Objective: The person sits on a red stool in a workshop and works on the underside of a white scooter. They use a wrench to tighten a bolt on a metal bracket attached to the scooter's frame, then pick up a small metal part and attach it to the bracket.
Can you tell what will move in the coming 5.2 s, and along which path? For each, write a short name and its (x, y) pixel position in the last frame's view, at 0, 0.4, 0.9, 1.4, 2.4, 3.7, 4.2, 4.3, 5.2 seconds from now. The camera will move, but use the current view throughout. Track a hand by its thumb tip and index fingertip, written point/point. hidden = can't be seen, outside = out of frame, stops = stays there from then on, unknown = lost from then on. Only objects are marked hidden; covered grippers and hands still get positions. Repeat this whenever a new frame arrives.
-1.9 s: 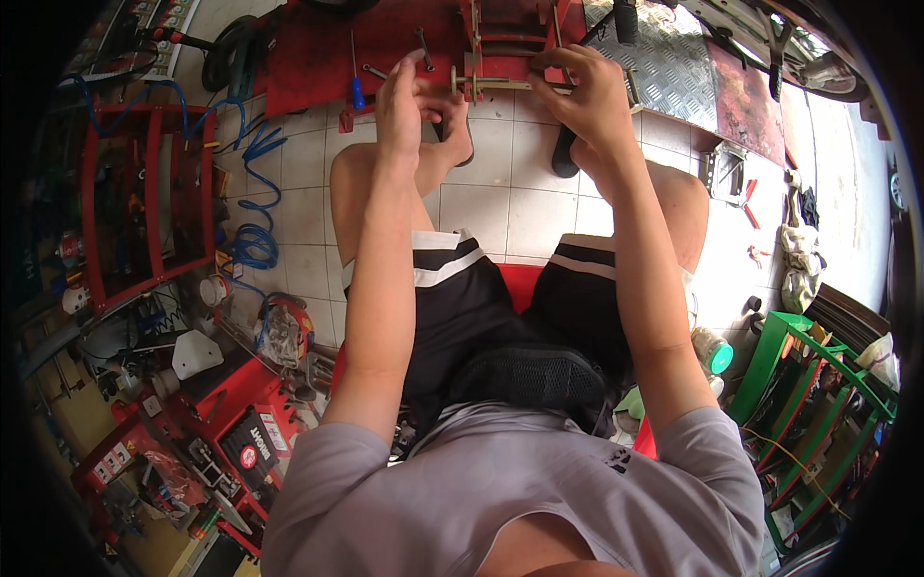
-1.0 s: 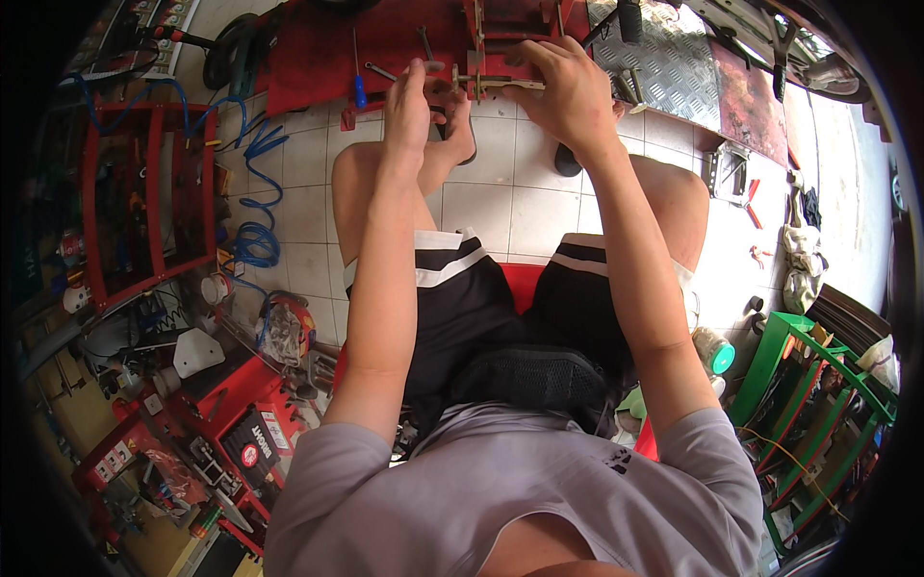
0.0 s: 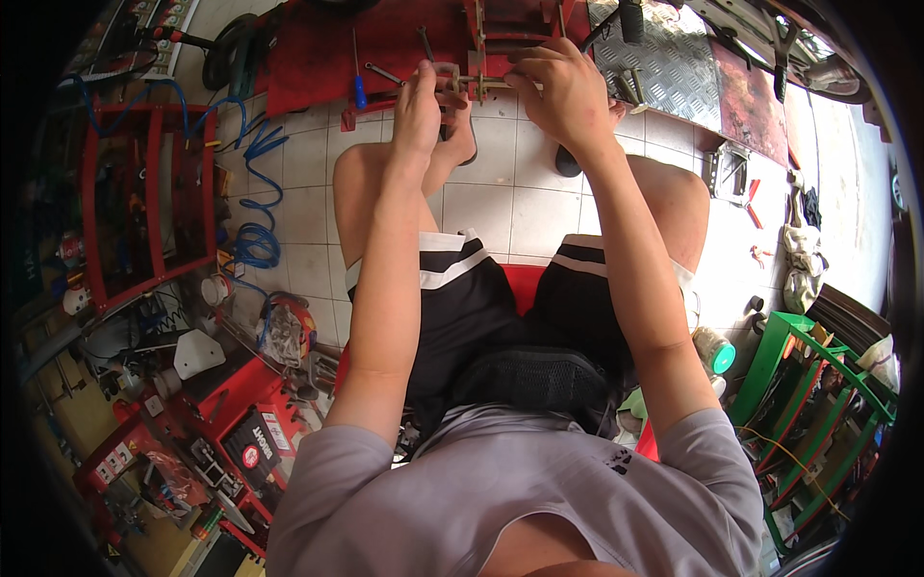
left hand: (421, 63)/(453, 71) (422, 64)/(453, 71) (424, 63)/(456, 69) (431, 67)/(455, 81) (395, 55)/(419, 49) (402, 57)/(428, 56) (410, 58)/(440, 64) (408, 58)/(436, 61) (402, 59)/(430, 59)

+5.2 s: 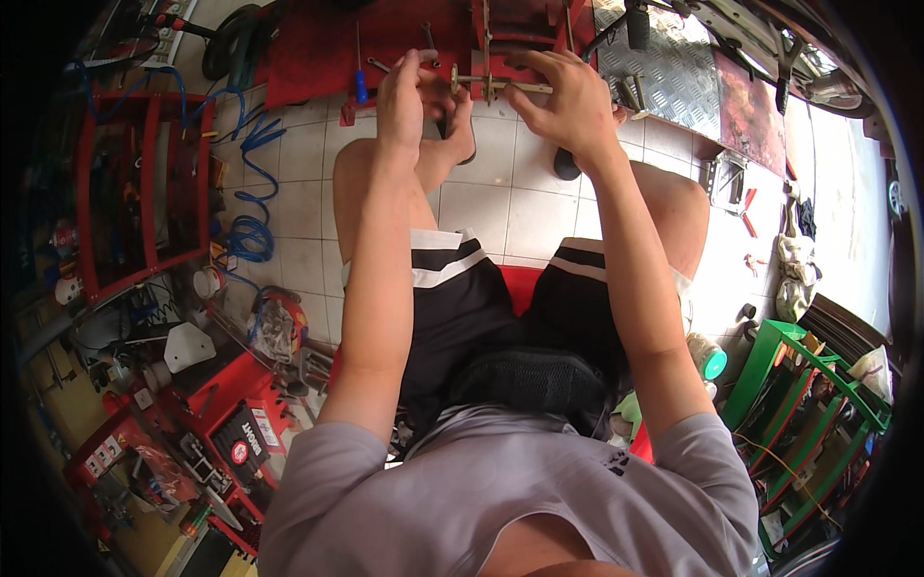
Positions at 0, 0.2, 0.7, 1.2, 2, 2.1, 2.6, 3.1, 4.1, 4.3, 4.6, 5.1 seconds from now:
left hand: (410, 53)/(437, 55) (414, 53)/(439, 56) (410, 52)/(430, 49) (408, 48)/(426, 43) (450, 96)/(451, 75) (453, 94)/(459, 71) (462, 90)/(469, 59) (475, 78)/(476, 58) (475, 73)/(477, 54) (482, 75)/(485, 50) (474, 80)/(480, 55) (473, 71)/(475, 49)
right hand: (511, 89)/(516, 64) (512, 90)/(518, 64) (511, 92)/(517, 67) (511, 91)/(517, 67) (501, 97)/(511, 79) (509, 96)/(518, 80) (505, 100)/(506, 90) (510, 94)/(516, 68) stops

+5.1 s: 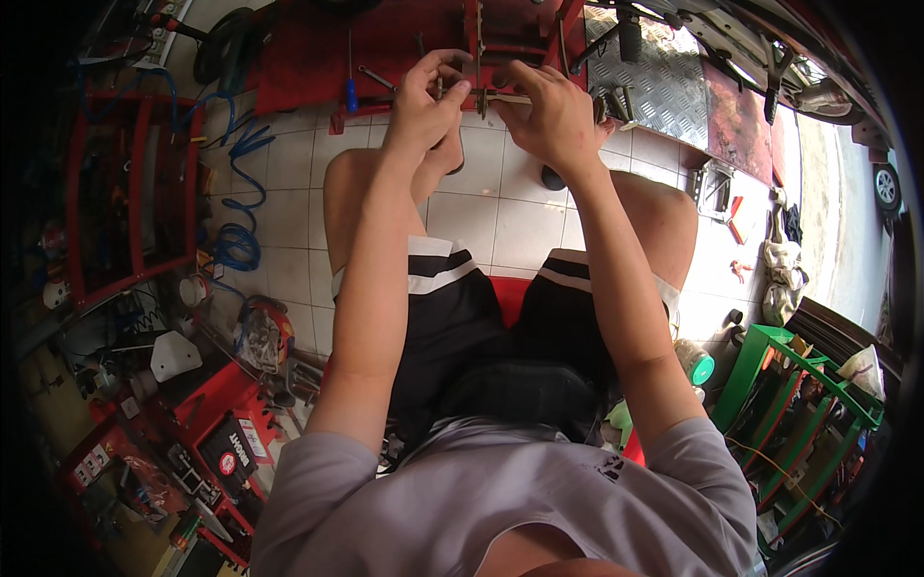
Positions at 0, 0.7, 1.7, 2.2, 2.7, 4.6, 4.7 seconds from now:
left hand: (466, 82)/(469, 60) (466, 83)/(466, 59) (460, 94)/(473, 62) (464, 93)/(479, 64) (466, 92)/(480, 65) (460, 103)/(462, 102) (461, 100)/(463, 98)

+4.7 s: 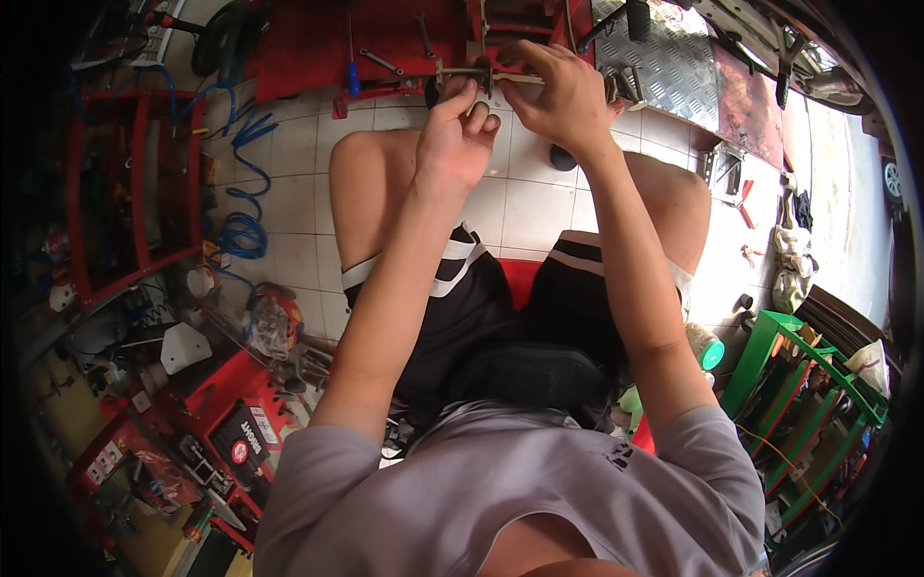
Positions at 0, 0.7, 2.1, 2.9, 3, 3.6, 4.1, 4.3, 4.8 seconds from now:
left hand: (466, 80)/(469, 78) (475, 68)/(477, 66) (472, 67)/(468, 63) (466, 67)/(464, 59) (464, 73)/(460, 61) (469, 67)/(466, 63) (465, 72)/(462, 66) (465, 63)/(466, 64) (466, 61)/(466, 69)

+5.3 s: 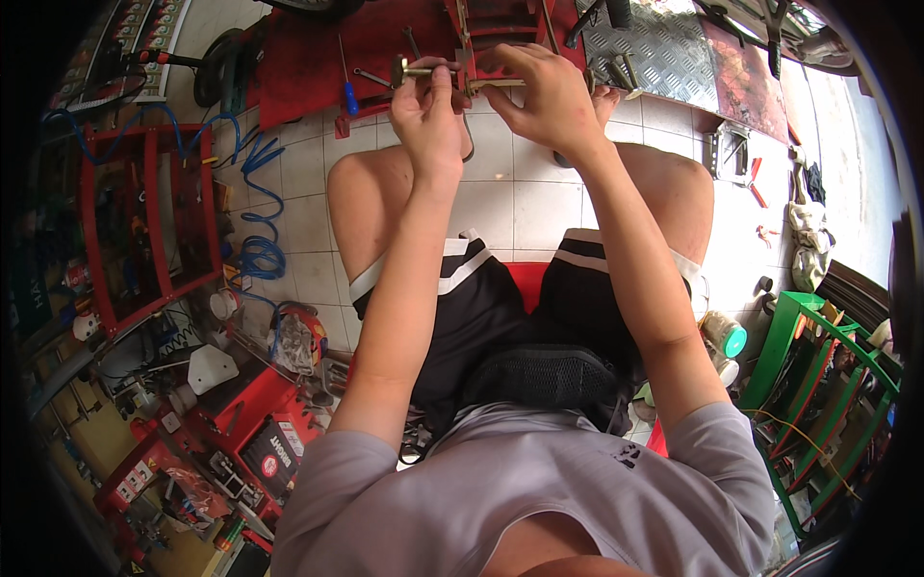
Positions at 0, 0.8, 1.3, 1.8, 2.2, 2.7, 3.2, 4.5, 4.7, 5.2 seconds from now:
threaded bolt with round disc head: (419, 71) (603, 39) (649, 81) (668, 102) (660, 94) hidden hidden hidden hidden hidden
left hand: (444, 66)/(448, 68) (486, 73)/(473, 49) (486, 71)/(478, 61) (491, 78)/(479, 63) (494, 80)/(481, 62) (530, 84)/(536, 62) (531, 81)/(537, 70) (561, 88)/(557, 73) stops
right hand: (488, 91)/(488, 63) (625, 20)/(600, 30) (757, 78)/(754, 60) (662, 99)/(659, 98) (653, 96)/(652, 85) (607, 39)/(598, 35) (568, 50)/(572, 69) (592, 94)/(593, 94) (593, 95)/(588, 80) (619, 56)/(616, 49)

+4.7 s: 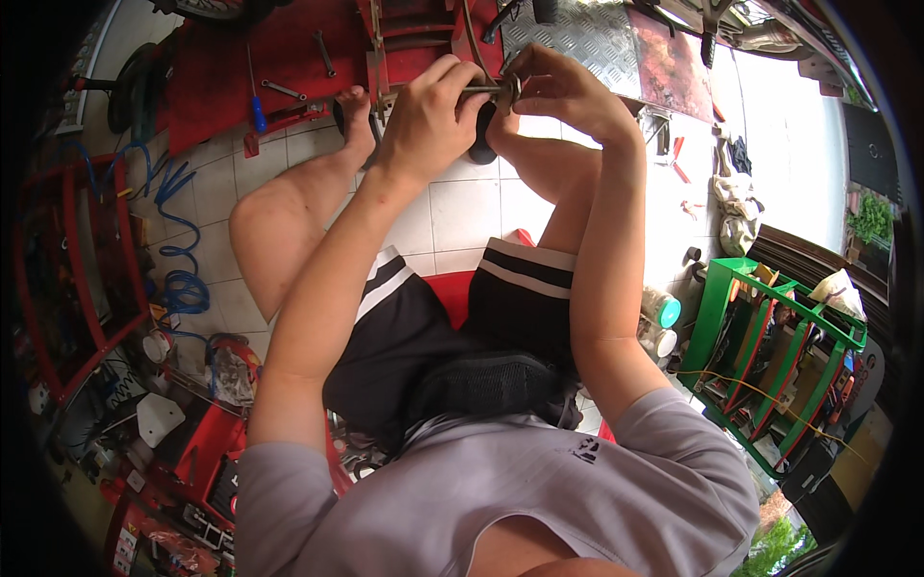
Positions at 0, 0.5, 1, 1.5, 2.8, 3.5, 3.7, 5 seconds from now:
left hand: (484, 93)/(481, 79) (489, 92)/(481, 82) (493, 86)/(487, 80) (494, 87)/(486, 85) (486, 67)/(473, 96) stops
right hand: (517, 99)/(511, 82) (548, 57)/(544, 49) (545, 64)/(537, 55) (529, 65)/(517, 74) (555, 38)/(532, 44) (561, 39)/(533, 45) (558, 37)/(534, 43) (569, 32)/(543, 34)

